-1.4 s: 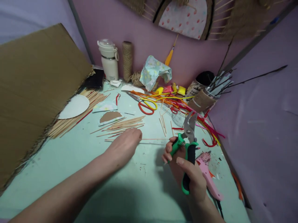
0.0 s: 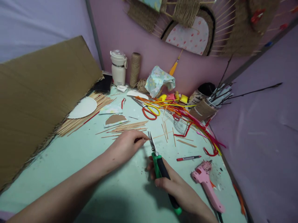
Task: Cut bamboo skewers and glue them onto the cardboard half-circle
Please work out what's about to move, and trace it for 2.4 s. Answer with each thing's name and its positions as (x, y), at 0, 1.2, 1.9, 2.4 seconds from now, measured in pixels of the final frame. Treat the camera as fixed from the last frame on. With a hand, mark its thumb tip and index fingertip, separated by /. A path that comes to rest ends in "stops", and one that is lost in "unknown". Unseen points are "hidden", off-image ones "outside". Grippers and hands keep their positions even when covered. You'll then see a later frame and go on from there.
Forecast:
green-handled pruning shears: (158, 162) (165, 156) (169, 152) (172, 149)
left hand: (144, 140)/(150, 142) (145, 138)/(149, 142) (130, 133)/(128, 122) (121, 133)/(124, 124)
right hand: (157, 182)/(151, 169) (158, 166)/(157, 161) (161, 159)/(161, 150) (164, 156)/(165, 147)

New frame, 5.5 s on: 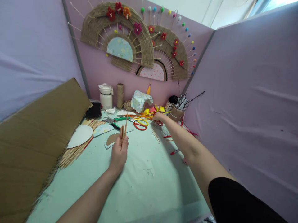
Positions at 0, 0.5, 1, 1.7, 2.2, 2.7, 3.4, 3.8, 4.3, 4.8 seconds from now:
bundle of cut bamboo skewers: hidden hidden (126, 135) (127, 135) (126, 135) (128, 136) (140, 144) (142, 146) stops
right hand: (150, 119)/(151, 118) (160, 126)/(159, 125) (161, 130)/(161, 129) (154, 137)/(160, 132) unknown

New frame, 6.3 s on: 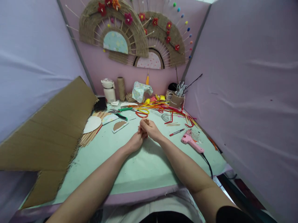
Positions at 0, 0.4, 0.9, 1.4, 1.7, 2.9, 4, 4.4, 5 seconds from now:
left hand: (146, 132)/(148, 133) (147, 132)/(148, 135) (148, 135)/(149, 134) (148, 136)/(148, 139) (147, 136)/(147, 138) (148, 136)/(148, 129) (145, 136)/(147, 136) (146, 133)/(148, 130) (147, 133)/(149, 136)
right hand: (140, 120)/(142, 126) (139, 121)/(144, 129) (139, 120)/(144, 131) (140, 121)/(146, 131) (141, 120)/(147, 130) (141, 119)/(144, 129) (143, 124)/(142, 128) (142, 124)/(140, 126) (143, 123)/(139, 123)

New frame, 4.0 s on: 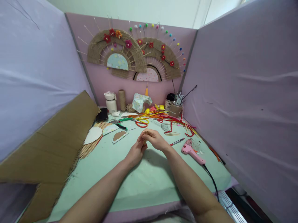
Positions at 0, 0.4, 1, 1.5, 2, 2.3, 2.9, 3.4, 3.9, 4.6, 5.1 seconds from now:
bundle of cut bamboo skewers: (144, 139) (144, 139) (144, 138) (144, 139) (144, 138) (148, 148) (147, 149) (155, 144) (159, 139) stops
left hand: (145, 146)/(147, 147) (145, 144)/(147, 141) (146, 144)/(148, 147) (146, 144)/(148, 146) (147, 145)/(149, 147) (154, 150)/(153, 151) (154, 151)/(152, 152) (156, 151)/(157, 151) (152, 143)/(154, 143) stops
right hand: (142, 135)/(140, 138) (141, 134)/(139, 137) (141, 134)/(138, 134) (141, 134)/(139, 136) (142, 132)/(140, 134) (142, 133)/(143, 135) (142, 134)/(143, 135) (149, 130)/(151, 131) (156, 126)/(155, 129) (163, 129)/(161, 128) (166, 128)/(160, 126)

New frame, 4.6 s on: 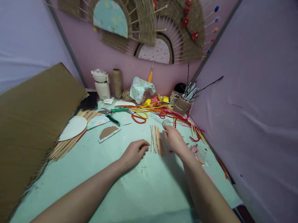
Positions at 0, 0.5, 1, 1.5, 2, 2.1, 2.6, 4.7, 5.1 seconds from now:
pink hot glue gun: (196, 155) (196, 155) (196, 155) (196, 155) (194, 159) (203, 155) (166, 142) (147, 149) (176, 131)
fabric-edged cardboard half-circle: (109, 133) (109, 133) (109, 133) (109, 133) (109, 133) (109, 133) (109, 133) (109, 133) (100, 138)
left hand: (146, 147)/(150, 147) (146, 147)/(150, 149) (146, 146)/(150, 150) (146, 147)/(151, 148) (146, 146)/(149, 147) (146, 145)/(148, 147) (147, 147)/(148, 148) (154, 152)/(152, 160) (124, 133)/(122, 131)
right hand: (165, 130)/(163, 128) (168, 128)/(160, 123) (144, 125)/(146, 124) (201, 131)/(204, 128) (197, 162)/(198, 162) (202, 156)/(201, 156) (169, 143)/(167, 142) (149, 166)/(145, 146) (169, 140)/(169, 135)

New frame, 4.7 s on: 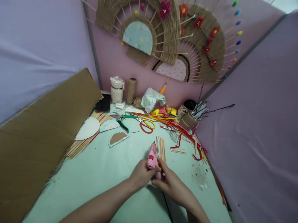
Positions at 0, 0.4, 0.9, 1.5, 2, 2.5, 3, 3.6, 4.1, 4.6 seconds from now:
pink hot glue gun: (153, 161) (182, 149) (186, 145) (183, 145) (183, 144) (181, 142) (181, 143) (182, 146) stops
fabric-edged cardboard half-circle: (118, 138) (110, 143) (135, 150) (143, 159) stops
large brown cardboard sheet: (47, 133) (47, 133) (47, 133) (28, 129) (35, 120) (83, 102) (61, 113) (42, 142) (53, 131) (28, 141)
left hand: (161, 167)/(157, 173) (134, 143)/(131, 140) (138, 153)/(136, 140) (101, 107)/(100, 103) (103, 104)/(99, 101) (117, 100)/(107, 96) (112, 104)/(104, 99) (70, 94)/(74, 92) (62, 110)/(60, 99) (21, 108)/(27, 102)
right hand: (155, 180)/(152, 159) (174, 157)/(174, 151) (184, 142)/(177, 144) (179, 143)/(173, 144) (178, 142)/(172, 144) (177, 142)/(170, 144) stops

